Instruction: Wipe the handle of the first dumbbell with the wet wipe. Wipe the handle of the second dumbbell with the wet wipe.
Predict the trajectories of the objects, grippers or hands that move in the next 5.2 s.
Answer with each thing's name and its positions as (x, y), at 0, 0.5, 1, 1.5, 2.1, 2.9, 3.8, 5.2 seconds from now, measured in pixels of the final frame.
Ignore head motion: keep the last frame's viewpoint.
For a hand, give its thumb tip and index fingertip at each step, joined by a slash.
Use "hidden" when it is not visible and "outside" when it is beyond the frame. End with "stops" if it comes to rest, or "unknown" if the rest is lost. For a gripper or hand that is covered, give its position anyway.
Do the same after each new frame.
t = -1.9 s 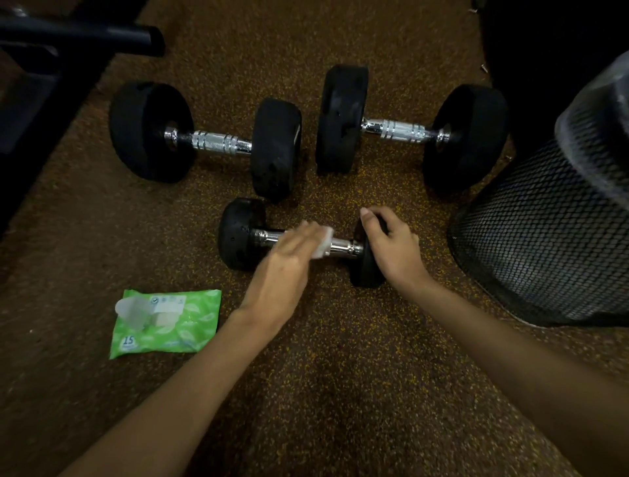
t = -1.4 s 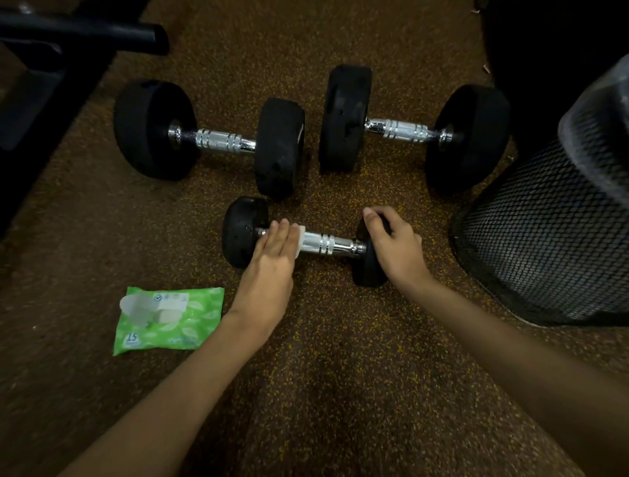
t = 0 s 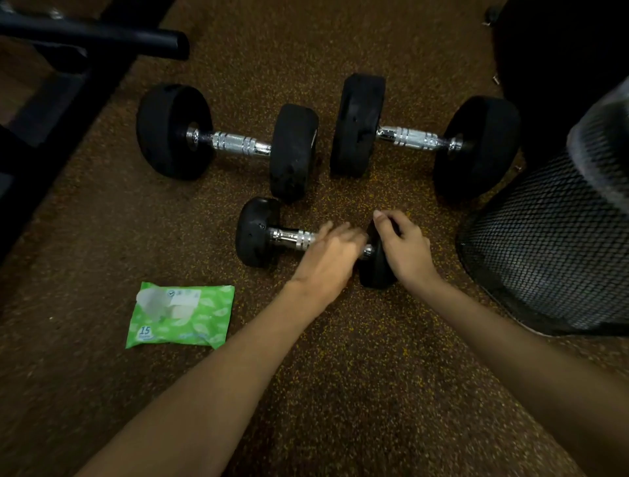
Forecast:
white wet wipe: hidden (359, 236) (340, 259) (296, 125) (236, 61) (212, 124) (211, 127) (208, 135)
left hand: (352, 245)/(366, 225) (356, 228)/(358, 231) (328, 291)/(353, 274) (298, 109)/(306, 105) (201, 56)/(193, 30) (167, 97)/(151, 74) stops
right hand: (378, 212)/(372, 214) (380, 211)/(374, 212) (377, 212)/(372, 217) (311, 97)/(310, 120) (228, 56)/(233, 55) (205, 120)/(208, 120) (207, 122)/(207, 128) (211, 131)/(204, 133)

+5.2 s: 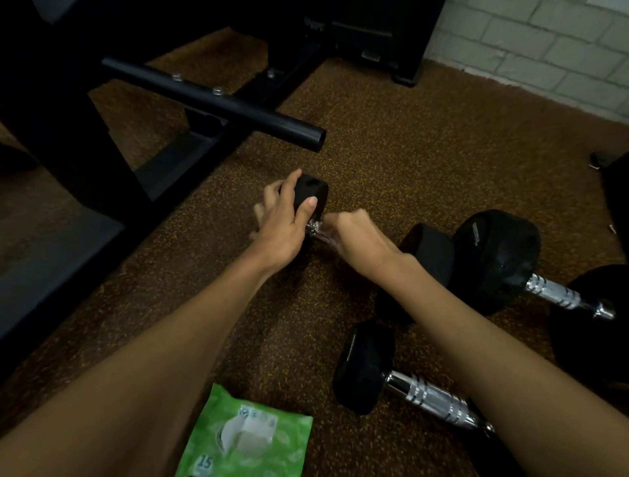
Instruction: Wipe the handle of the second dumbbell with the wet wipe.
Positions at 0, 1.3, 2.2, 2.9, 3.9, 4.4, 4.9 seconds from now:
white wet wipe: (328, 234) (326, 218) (320, 219) (313, 233) (320, 216) (322, 221) (339, 236)
right hand: (333, 232)/(324, 231) (316, 216)/(326, 230) (320, 221)/(322, 230) (323, 239)/(317, 218) (319, 210)/(324, 220) (323, 218)/(328, 232) (332, 246)/(331, 231)

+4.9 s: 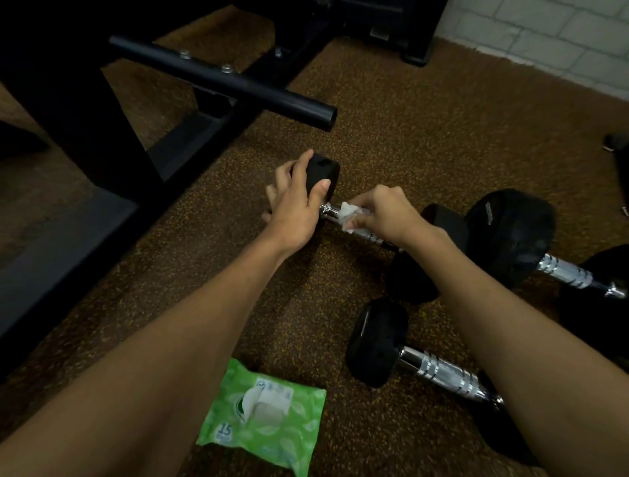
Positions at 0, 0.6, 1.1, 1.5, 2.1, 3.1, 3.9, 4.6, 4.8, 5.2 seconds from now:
white wet wipe: (351, 215) (362, 204) (375, 195) (359, 229) (365, 235) (362, 207) (334, 199) (335, 245) (371, 204) (406, 187)
left hand: (324, 178)/(309, 147) (325, 177)/(310, 147) (325, 176)/(310, 147) (325, 176)/(310, 147) (324, 178)/(309, 148) (324, 178)/(309, 148) (323, 179)/(307, 147) (322, 189)/(302, 153) (322, 180)/(303, 148) (408, 155)/(426, 179)
right hand: (344, 226)/(343, 212) (359, 210)/(360, 208) (382, 196)/(372, 191) (360, 237)/(359, 223) (365, 249)/(366, 223) (368, 207)/(373, 199) (342, 199)/(333, 198) (347, 242)/(333, 241) (375, 204)/(376, 198) (413, 186)/(408, 170)

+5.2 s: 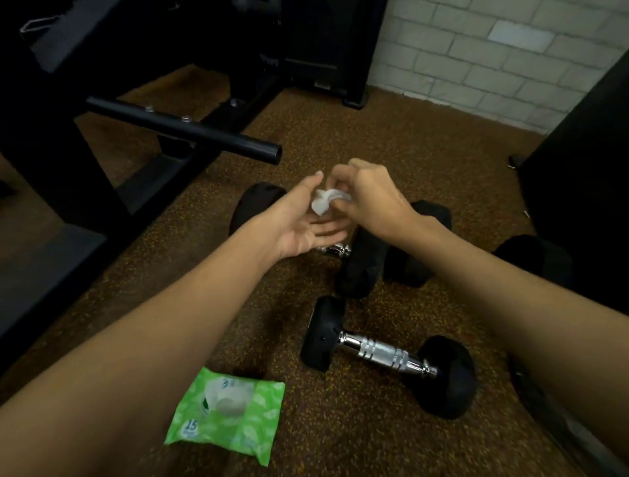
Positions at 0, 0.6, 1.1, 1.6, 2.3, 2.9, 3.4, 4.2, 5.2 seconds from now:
white wet wipe: (327, 201) (322, 223) (324, 226) (330, 237) (333, 237) (342, 243) (337, 241) (345, 248) hidden
left hand: (324, 177)/(342, 194) (326, 223)/(331, 220) (332, 232)/(332, 229) (335, 236)/(331, 237) (334, 235)/(337, 235) (345, 245)/(339, 250) (340, 240)/(343, 243) (322, 263)/(340, 244) (327, 257)/(348, 230)
right hand: (332, 200)/(327, 188) (357, 219)/(358, 211) (358, 220)/(359, 211) (358, 224)/(358, 212) (359, 224)/(357, 212) (359, 223)/(355, 213) (359, 224)/(354, 214) (359, 221)/(355, 213) (356, 228)/(354, 217)

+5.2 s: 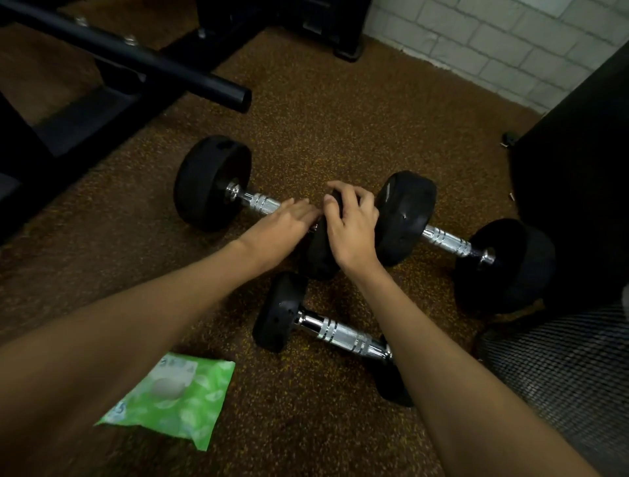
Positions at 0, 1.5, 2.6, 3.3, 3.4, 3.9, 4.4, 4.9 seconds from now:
white wet wipe: hidden (299, 240) (312, 205) (302, 231) (301, 232) (300, 233) (299, 234) (294, 230)
left hand: (294, 227)/(320, 198) (303, 234)/(318, 227) (305, 212)/(315, 185) (304, 224)/(316, 209) (299, 222)/(316, 211) (307, 227)/(315, 213) (307, 228)/(315, 210) (299, 222)/(307, 212)

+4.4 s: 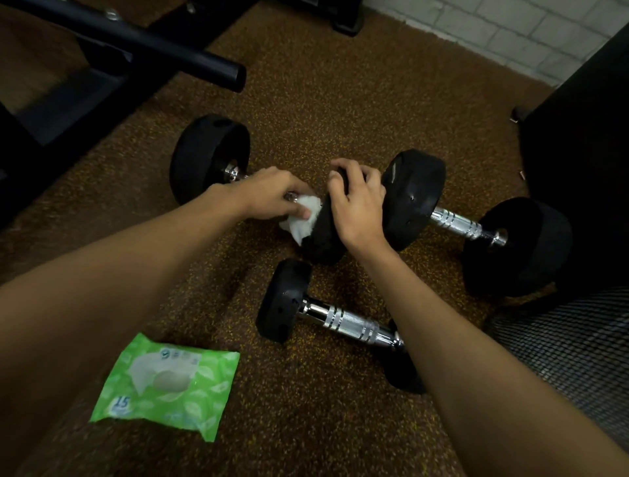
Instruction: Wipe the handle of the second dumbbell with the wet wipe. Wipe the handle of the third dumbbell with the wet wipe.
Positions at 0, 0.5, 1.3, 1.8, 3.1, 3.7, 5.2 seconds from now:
white wet wipe: (301, 219) (296, 216) (302, 217) (307, 203) (505, 146) (479, 193) (452, 203)
left hand: (309, 213)/(316, 194) (300, 207)/(309, 197) (306, 200)/(304, 205) (284, 225)/(314, 198) (506, 144)/(497, 119) (455, 183)/(437, 149) (451, 186)/(438, 150)
right hand: (334, 172)/(332, 162) (332, 177)/(331, 165) (331, 178)/(330, 164) (330, 181)/(328, 168) (520, 132)/(495, 129) (489, 186)/(472, 185) (451, 200)/(444, 202)

